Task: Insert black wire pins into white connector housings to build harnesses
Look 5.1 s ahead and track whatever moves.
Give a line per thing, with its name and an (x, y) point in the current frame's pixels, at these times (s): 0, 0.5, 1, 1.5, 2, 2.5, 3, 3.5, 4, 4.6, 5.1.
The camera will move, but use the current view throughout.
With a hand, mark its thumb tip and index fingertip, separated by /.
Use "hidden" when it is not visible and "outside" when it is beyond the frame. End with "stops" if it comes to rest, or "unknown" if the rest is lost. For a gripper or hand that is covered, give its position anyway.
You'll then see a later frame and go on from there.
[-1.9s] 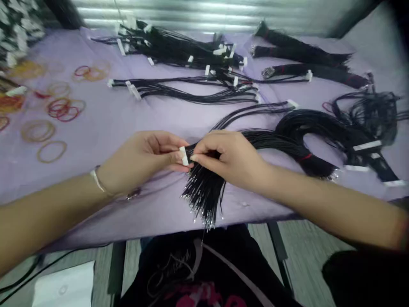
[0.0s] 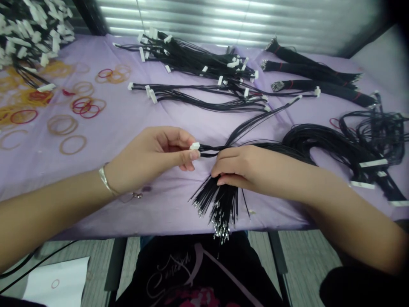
black wire harness with white connectors: (240, 132) (240, 138) (240, 143) (242, 137) (223, 145) (221, 147) (222, 148) (222, 149) (248, 134) stops
single black wire with metal pin: hidden hidden hidden (211, 172) (230, 149) (229, 152) (228, 153) (227, 153) (226, 153) (218, 155) (215, 157)
right hand: (219, 179)/(215, 183) (208, 185)/(204, 184) (216, 199)/(221, 202) (214, 173)/(207, 174) (221, 151)/(222, 157) (222, 155)/(221, 161) (221, 156)/(220, 160) (218, 156)/(215, 159) (213, 156)/(214, 161) (204, 156)/(206, 164) (201, 159)/(202, 167)

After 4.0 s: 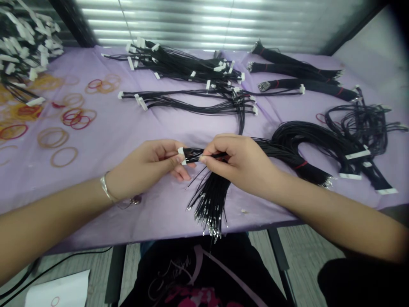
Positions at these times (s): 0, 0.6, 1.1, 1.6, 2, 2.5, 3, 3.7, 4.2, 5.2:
black wire harness with white connectors: (234, 135) (235, 137) (235, 137) (240, 129) (242, 130) (243, 125) (244, 124) (241, 132) (239, 137) (201, 151)
single black wire with metal pin: (215, 155) (207, 157) (205, 159) hidden hidden hidden hidden hidden hidden hidden
single black wire with metal pin: hidden hidden hidden hidden (208, 146) (214, 146) (214, 150) (215, 157) (208, 159) hidden
left hand: (190, 158)/(192, 164) (196, 162)/(192, 166) (196, 165)/(191, 167) (190, 151)/(189, 155) (190, 153)/(190, 157) (189, 155)/(194, 157) (190, 156)/(194, 159) (192, 165)/(199, 167) (193, 166)/(201, 167) (188, 154)/(190, 151)
right hand: (203, 159)/(204, 164) (194, 159)/(197, 166) (192, 162)/(194, 170) (204, 158)/(194, 154) (207, 151)/(196, 141) (201, 150)/(200, 154) (203, 152)/(200, 154) (204, 162)/(203, 165) (198, 160)/(197, 166) (207, 151)/(205, 157)

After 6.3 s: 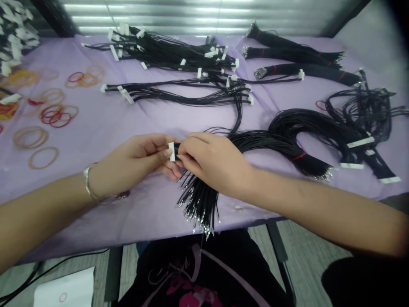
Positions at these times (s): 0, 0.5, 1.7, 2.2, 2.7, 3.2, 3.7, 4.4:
black wire harness with white connectors: (231, 131) (225, 132) (195, 147) (195, 148) stops
left hand: (183, 156)/(189, 157) (172, 150)/(179, 147) (179, 153)/(181, 153) (179, 152)/(182, 156) (180, 154)/(183, 158) (178, 156)/(183, 161) stops
right hand: (182, 156)/(184, 161) (194, 171)/(188, 168) (200, 152)/(202, 155) (198, 151)/(200, 155) (198, 152)/(198, 156) (196, 155)/(197, 158) (197, 156)/(198, 160) (193, 148)/(196, 155)

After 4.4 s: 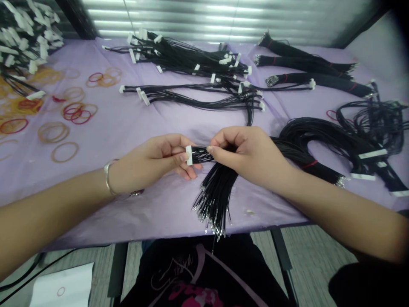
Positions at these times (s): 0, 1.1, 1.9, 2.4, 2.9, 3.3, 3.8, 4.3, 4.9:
black wire harness with white connectors: (208, 151) (245, 131) (245, 131) (242, 135) (211, 146) (244, 131) (207, 147) (248, 126) (246, 127)
left hand: (193, 157)/(199, 161) (200, 159)/(199, 160) (200, 159)/(200, 160) (205, 165)/(201, 166) (192, 151)/(198, 150) (194, 152)/(199, 150) (195, 155)/(201, 150) (194, 155)/(200, 150) (198, 159)/(201, 154)
right hand: (209, 150)/(211, 157) (203, 154)/(203, 160) (202, 159)/(205, 161) (201, 157)/(203, 166) (215, 166)/(213, 171) (211, 162)/(210, 166) (208, 148)/(213, 152) (209, 150)/(214, 155) (205, 148)/(206, 152)

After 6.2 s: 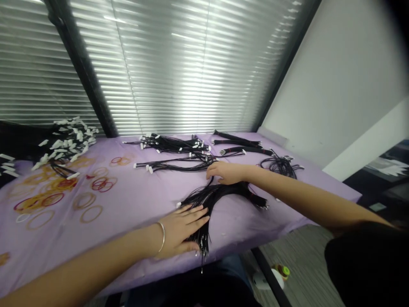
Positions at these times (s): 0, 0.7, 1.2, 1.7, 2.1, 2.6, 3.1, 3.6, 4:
black wire harness with white connectors: (210, 181) (221, 147) (294, 169) (281, 168) stops
black wire harness with white connectors: (180, 168) (180, 168) (180, 168) (180, 168) (180, 168) (180, 168) (180, 168) (188, 169) (188, 171)
left hand: (202, 253)/(209, 221) (199, 250)/(207, 218) (197, 247)/(208, 219) (198, 244)/(206, 218) (199, 247)/(207, 218) (200, 249)/(207, 220) (172, 188)/(175, 185) (157, 174)/(154, 172) (156, 168)/(157, 173)
right hand: (220, 181)/(208, 182) (231, 138)/(232, 136) (316, 168)/(314, 170) (286, 169)/(280, 149) (263, 188)/(260, 176) (228, 188)/(226, 189) (200, 202)/(200, 203) (200, 220)/(196, 216) (199, 216)/(194, 213)

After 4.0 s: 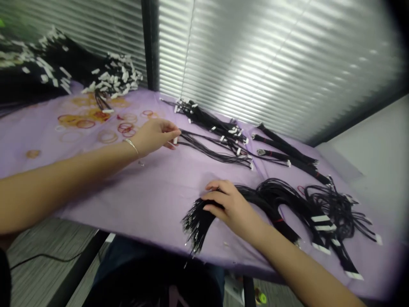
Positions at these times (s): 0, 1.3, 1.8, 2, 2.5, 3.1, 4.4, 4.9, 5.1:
black wire harness with white connectors: (212, 153) (228, 184) (228, 182) (226, 183) (226, 183) (227, 180) (229, 160) (224, 158) (222, 154)
left hand: (181, 134)/(179, 140) (201, 186)/(201, 189) (198, 190)/(202, 193) (198, 192)/(203, 196) (199, 191)/(203, 194) (199, 191)/(203, 194) (197, 180)/(191, 177) (196, 173)/(189, 172) (198, 171)/(190, 172)
right hand: (205, 207)/(201, 200) (215, 204)/(211, 202) (213, 192)/(213, 195) (213, 192)/(213, 196) (214, 194)/(211, 198) (205, 193)/(203, 195) (209, 189)/(209, 185) (205, 203)/(204, 200) (202, 204)/(201, 204)

